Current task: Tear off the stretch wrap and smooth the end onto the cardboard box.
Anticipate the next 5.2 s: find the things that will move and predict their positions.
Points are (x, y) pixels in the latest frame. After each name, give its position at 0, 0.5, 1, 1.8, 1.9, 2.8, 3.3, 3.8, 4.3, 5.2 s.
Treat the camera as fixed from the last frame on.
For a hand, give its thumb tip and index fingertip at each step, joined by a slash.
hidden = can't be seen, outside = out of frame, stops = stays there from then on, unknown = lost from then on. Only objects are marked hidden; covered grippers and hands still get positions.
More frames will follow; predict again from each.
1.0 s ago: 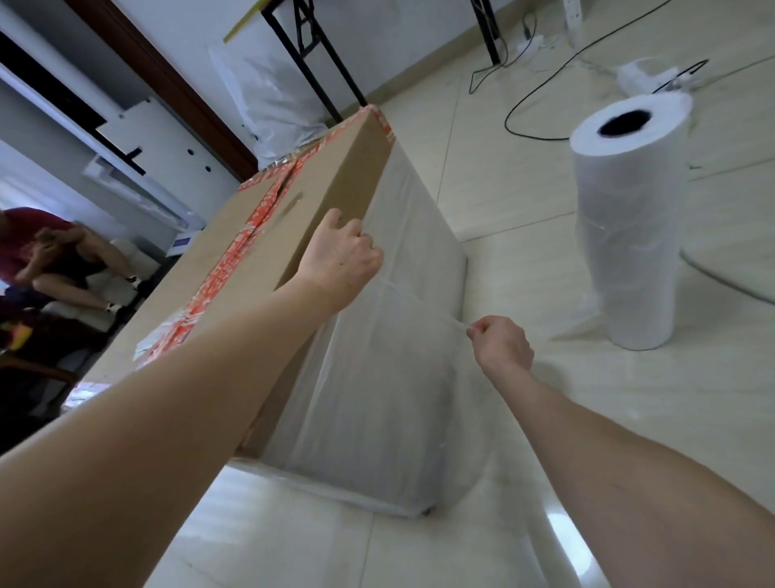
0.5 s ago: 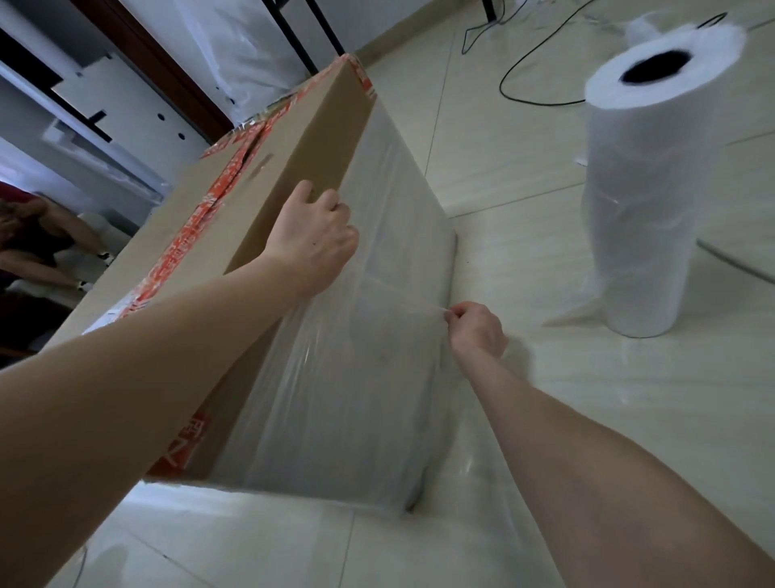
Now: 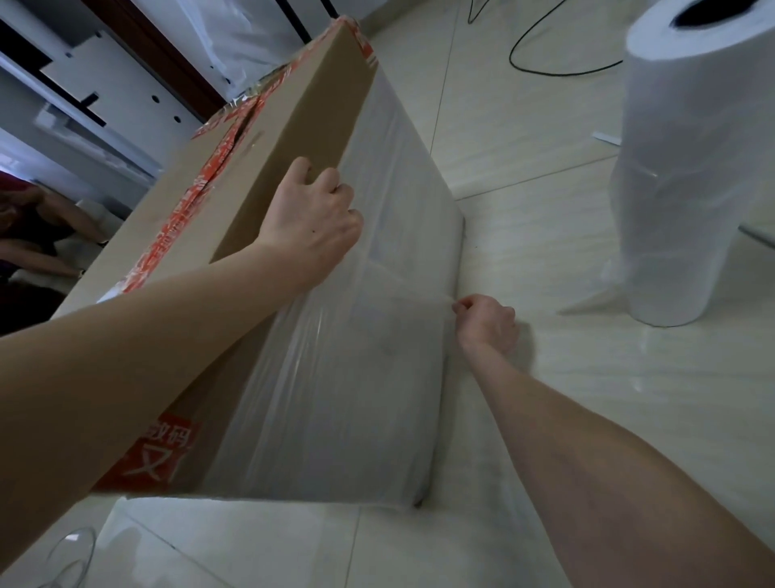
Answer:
end of clear stretch wrap film: (397, 291) (382, 286) (386, 290) (407, 311) (412, 312) (405, 325) (398, 305) (397, 318) (392, 288) (402, 301)
left hand: (330, 226)/(333, 222) (327, 224)/(333, 216) (324, 206)/(349, 180) (410, 314)/(415, 262) (412, 336)/(421, 291) (389, 295)/(385, 255) (384, 273)/(388, 236) (393, 305)/(394, 263) (375, 238)/(373, 198) (397, 274)/(397, 231)
right hand: (463, 302)/(461, 304) (442, 295)/(439, 295) (458, 304)/(473, 287) (438, 304)/(450, 281) (445, 307)/(449, 285) (425, 331)/(442, 309) (420, 280)/(435, 279) (401, 309)/(416, 298) (415, 262)/(439, 263) (426, 277)/(451, 279)

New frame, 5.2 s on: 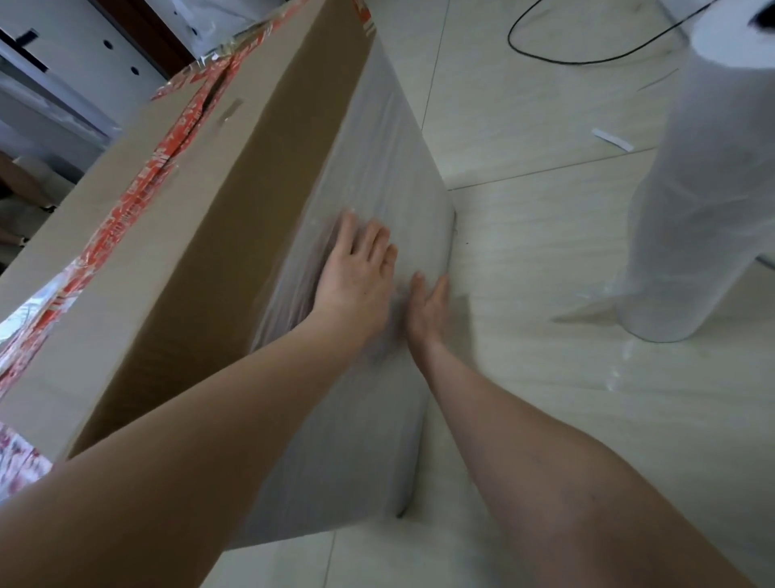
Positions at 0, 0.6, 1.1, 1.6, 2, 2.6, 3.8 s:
end of clear stretch wrap film: (392, 303) (379, 297) (369, 302) (392, 307) (393, 308) (378, 307) (398, 285)
left hand: (391, 279)/(391, 229) (376, 272)/(378, 215) (370, 281)/(367, 216) (398, 297)/(399, 244) (395, 291)/(392, 238) (377, 282)/(381, 230) (389, 206)/(391, 175)
right hand: (417, 277)/(442, 278) (396, 259)/(422, 251) (384, 261)/(408, 253) (412, 284)/(431, 282) (411, 277)/(432, 279) (383, 268)/(406, 256) (445, 273)/(463, 270)

